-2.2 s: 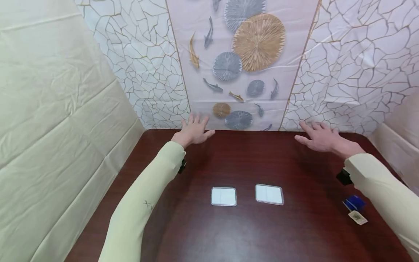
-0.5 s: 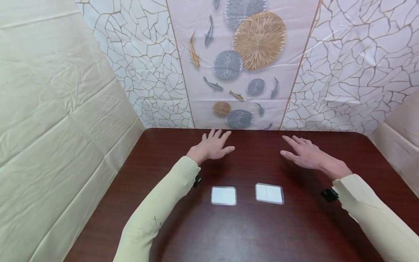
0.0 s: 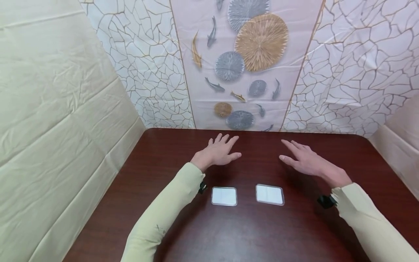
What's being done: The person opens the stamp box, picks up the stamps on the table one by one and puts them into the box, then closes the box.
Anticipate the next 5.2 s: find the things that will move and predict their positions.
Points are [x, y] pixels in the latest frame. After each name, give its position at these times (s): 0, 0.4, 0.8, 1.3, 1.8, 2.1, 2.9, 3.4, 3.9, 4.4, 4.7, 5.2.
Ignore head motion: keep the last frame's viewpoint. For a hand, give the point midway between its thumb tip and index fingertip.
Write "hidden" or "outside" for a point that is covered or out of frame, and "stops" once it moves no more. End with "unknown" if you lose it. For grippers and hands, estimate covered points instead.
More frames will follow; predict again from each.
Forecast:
right hand: [284, 149] [281, 155] [278, 161] [274, 173] [270, 183] [271, 186] [268, 193] [268, 194] [268, 194] [270, 194] stops

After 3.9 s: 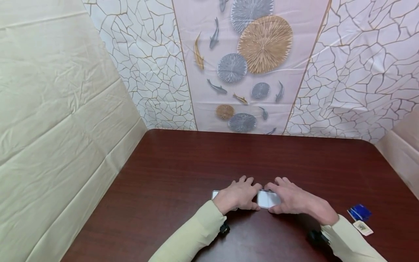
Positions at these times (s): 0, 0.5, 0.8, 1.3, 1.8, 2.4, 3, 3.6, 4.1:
clear plastic box lid: [270, 199] [270, 198] [270, 198] [270, 197] [272, 193] [274, 189] [273, 183] [272, 181] [269, 181]
right hand: [270, 199] [272, 199] [273, 199] [274, 198] [274, 194] [275, 189] [274, 183] [273, 181] [270, 180]

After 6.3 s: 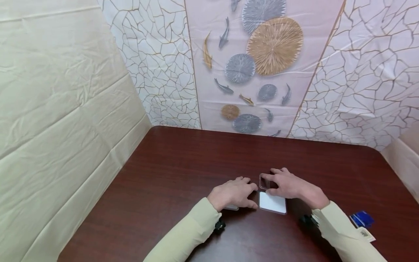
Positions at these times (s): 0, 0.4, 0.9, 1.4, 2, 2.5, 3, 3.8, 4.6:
clear plastic box lid: [230, 207] [230, 207] [230, 207] [230, 207] [230, 207] [227, 197] [222, 197] [227, 196] [231, 198]
left hand: [261, 198] [244, 194] [227, 197] [226, 198] stops
right hand: [267, 183] [265, 183] [260, 187] [252, 192] [240, 199] [234, 199] [230, 199] stops

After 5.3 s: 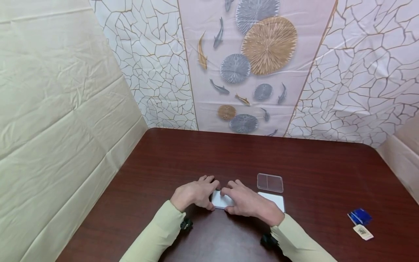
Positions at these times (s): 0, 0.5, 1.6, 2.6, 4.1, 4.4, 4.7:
clear plastic box lid: [224, 200] [223, 200] [223, 200] [224, 199] [229, 185] [230, 183] [231, 181]
right hand: [228, 202] [228, 203] [232, 205] [235, 203] [239, 192] [239, 189] [239, 186]

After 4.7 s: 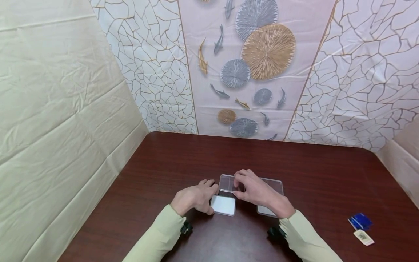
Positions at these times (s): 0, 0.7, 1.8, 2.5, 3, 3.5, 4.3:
left hand: [219, 203] [219, 203] [219, 204] [219, 203] [222, 202] [231, 196] [252, 197]
right hand: [239, 190] [238, 187] [237, 192] [239, 193] [249, 194] [265, 195] [288, 198]

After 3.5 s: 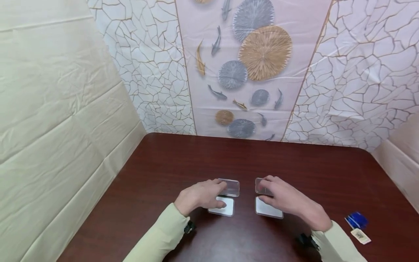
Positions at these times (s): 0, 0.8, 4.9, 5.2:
dark blue stamp: [358, 220] [358, 220] hidden [347, 200]
left hand: [229, 197] [250, 197] [260, 206] [260, 206]
right hand: [263, 195] [285, 198] unknown

